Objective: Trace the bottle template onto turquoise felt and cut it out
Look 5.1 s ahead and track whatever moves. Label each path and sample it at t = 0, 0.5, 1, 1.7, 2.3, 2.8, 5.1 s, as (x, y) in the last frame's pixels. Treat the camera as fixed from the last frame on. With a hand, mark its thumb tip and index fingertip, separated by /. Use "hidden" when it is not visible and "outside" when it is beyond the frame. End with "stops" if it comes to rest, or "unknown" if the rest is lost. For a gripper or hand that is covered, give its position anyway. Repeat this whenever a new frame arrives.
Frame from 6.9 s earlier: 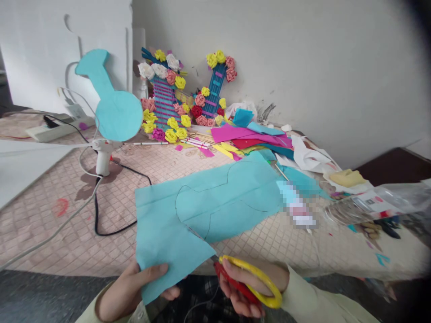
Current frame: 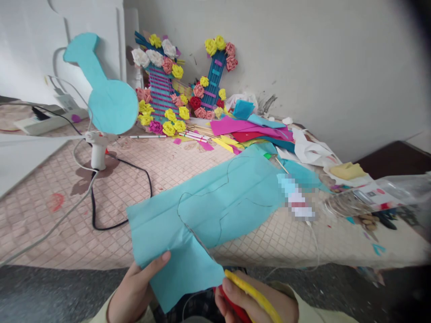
scissors with yellow and red handles: (226, 277) (226, 277) (225, 277) (228, 275) (227, 276) (228, 277) (215, 291)
left hand: (171, 248)/(168, 231) (161, 250)/(162, 229) (156, 238)/(162, 226) (166, 246)/(163, 233) (172, 259)/(164, 235) (173, 261)/(164, 235) (154, 238)/(155, 226)
right hand: (222, 276)/(227, 322) (224, 277)/(228, 322) (222, 277)/(227, 321) (226, 273)/(224, 321) (226, 273)/outside (229, 278)/outside (219, 299)/outside

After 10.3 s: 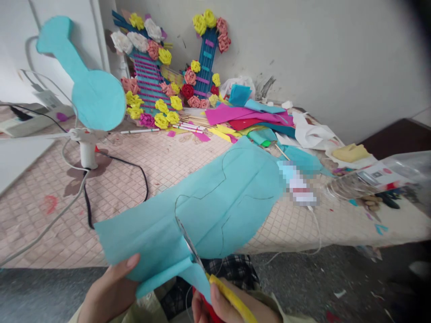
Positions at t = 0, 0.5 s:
left hand: (146, 252)/(144, 225) (139, 240)/(140, 225)

